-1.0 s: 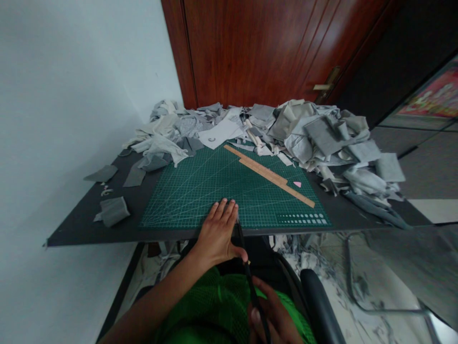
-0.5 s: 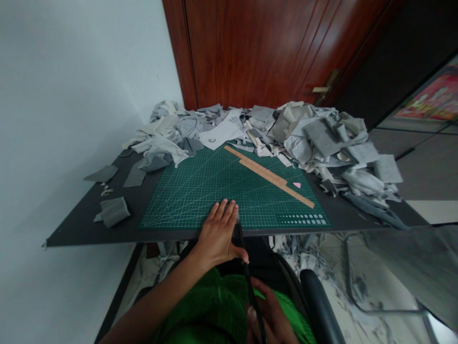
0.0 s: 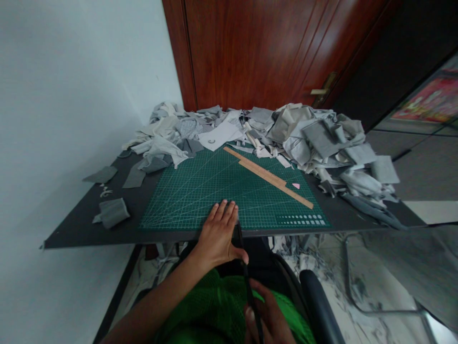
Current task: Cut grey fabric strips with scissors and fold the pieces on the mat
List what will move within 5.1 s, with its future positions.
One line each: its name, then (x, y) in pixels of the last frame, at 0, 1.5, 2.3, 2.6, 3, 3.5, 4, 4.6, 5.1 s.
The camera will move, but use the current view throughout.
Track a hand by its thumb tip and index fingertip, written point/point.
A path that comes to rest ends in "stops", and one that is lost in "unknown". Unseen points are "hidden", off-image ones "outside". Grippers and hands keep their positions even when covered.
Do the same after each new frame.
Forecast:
black tailor scissors: (245, 266) (245, 264) (245, 263) (245, 263) (245, 263) (246, 258) (244, 253) stops
right hand: (251, 302)/(244, 285) (247, 289)/(243, 278) (245, 287)/(243, 277) (245, 288)/(243, 277) (246, 287)/(243, 277) (249, 287)/(246, 281) (244, 278)/(243, 273) stops

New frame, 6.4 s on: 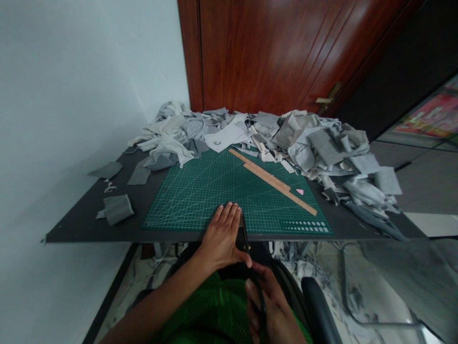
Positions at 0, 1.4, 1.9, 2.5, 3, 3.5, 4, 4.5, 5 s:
black tailor scissors: (248, 250) (247, 249) (247, 249) (248, 249) (347, 275) (304, 173) (309, 182) (310, 177) (310, 177)
small folded grey fabric piece: hidden hidden hidden (241, 221) (242, 220) (239, 222) (238, 188) (238, 159) (242, 168)
left hand: (257, 263)/(240, 210) (256, 266)/(240, 211) (254, 270)/(240, 210) (255, 267)/(240, 210) (256, 257)/(242, 210) (248, 242)/(243, 211) (240, 229)/(246, 222) (235, 147)/(239, 157) (241, 156)/(243, 168)
right hand: (248, 275)/(245, 268) (248, 273)/(245, 268) (249, 272)/(246, 266) (251, 273)/(246, 266) (339, 291)/(341, 282) (314, 191)/(310, 181) (316, 190)/(309, 190) (267, 158)/(262, 154) (246, 160)/(245, 164)

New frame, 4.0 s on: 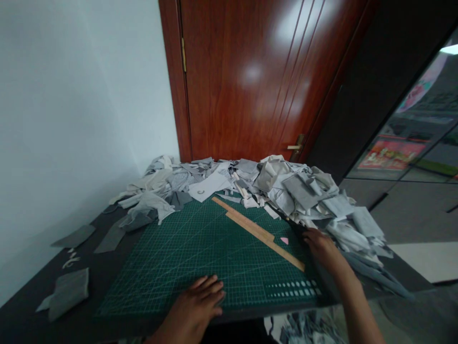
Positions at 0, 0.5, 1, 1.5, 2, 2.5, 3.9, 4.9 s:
small folded grey fabric piece: (220, 248) (219, 214) (224, 223) (226, 224) (226, 223) (226, 222) (229, 220) (225, 226)
left hand: (221, 308)/(229, 295) (214, 203)/(222, 210) (221, 211)/(227, 221) (228, 215)/(229, 216) (226, 214)/(227, 218) (224, 213)/(226, 218) (229, 216)/(231, 223) (227, 219)/(225, 224)
right hand: (305, 240)/(299, 239) (243, 216)/(240, 210) (228, 214)/(228, 217) (228, 215)/(230, 218) (228, 214)/(231, 219) (229, 214)/(232, 218) (234, 213)/(236, 216) (227, 216)/(228, 215)

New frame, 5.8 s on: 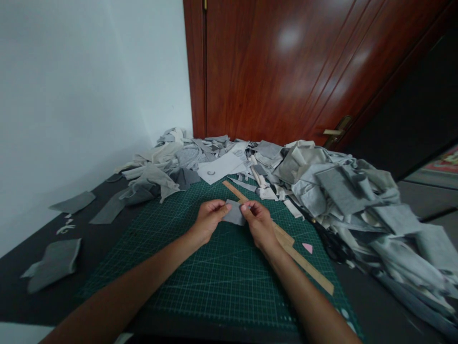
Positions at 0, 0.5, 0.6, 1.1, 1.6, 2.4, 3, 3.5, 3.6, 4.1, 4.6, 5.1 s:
small folded grey fabric piece: (234, 213) (232, 214) (233, 212) (225, 208) (225, 211) (223, 206) (223, 208) (228, 216) (229, 216) (228, 213) (226, 212) (228, 216)
left hand: (235, 206)/(231, 211) (233, 205)/(230, 208) (234, 207)/(232, 207) (231, 204)/(228, 202) (234, 204)/(231, 206) (231, 200)/(227, 202) (233, 201)/(229, 204) (239, 210)/(235, 213) (240, 210)/(236, 213) (239, 208)/(235, 210) stops
right hand: (241, 206)/(242, 207) (239, 207)/(240, 212) (240, 208)/(241, 211) (235, 212)/(236, 213) (234, 213)/(235, 212) (251, 200)/(250, 205) (260, 200)/(256, 201) (239, 215)/(239, 223) (239, 215)/(239, 223) (249, 205)/(245, 213) unknown

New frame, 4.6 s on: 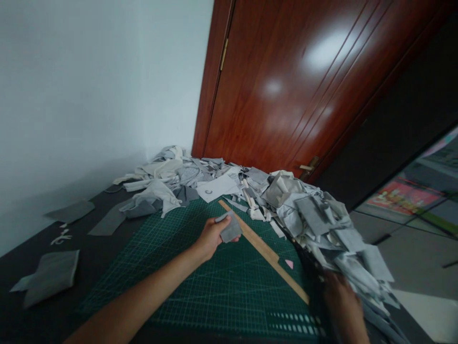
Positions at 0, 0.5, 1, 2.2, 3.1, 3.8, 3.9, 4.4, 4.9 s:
black tailor scissors: (303, 256) (303, 256) (302, 254) (259, 282) (255, 287) stops
small folded grey fabric piece: (230, 227) (230, 231) (232, 227) (238, 239) stops
left hand: (235, 216)/(236, 222) (235, 219)/(237, 225) (236, 218)/(233, 222) (243, 225)/(244, 230) (244, 227)/(242, 235) stops

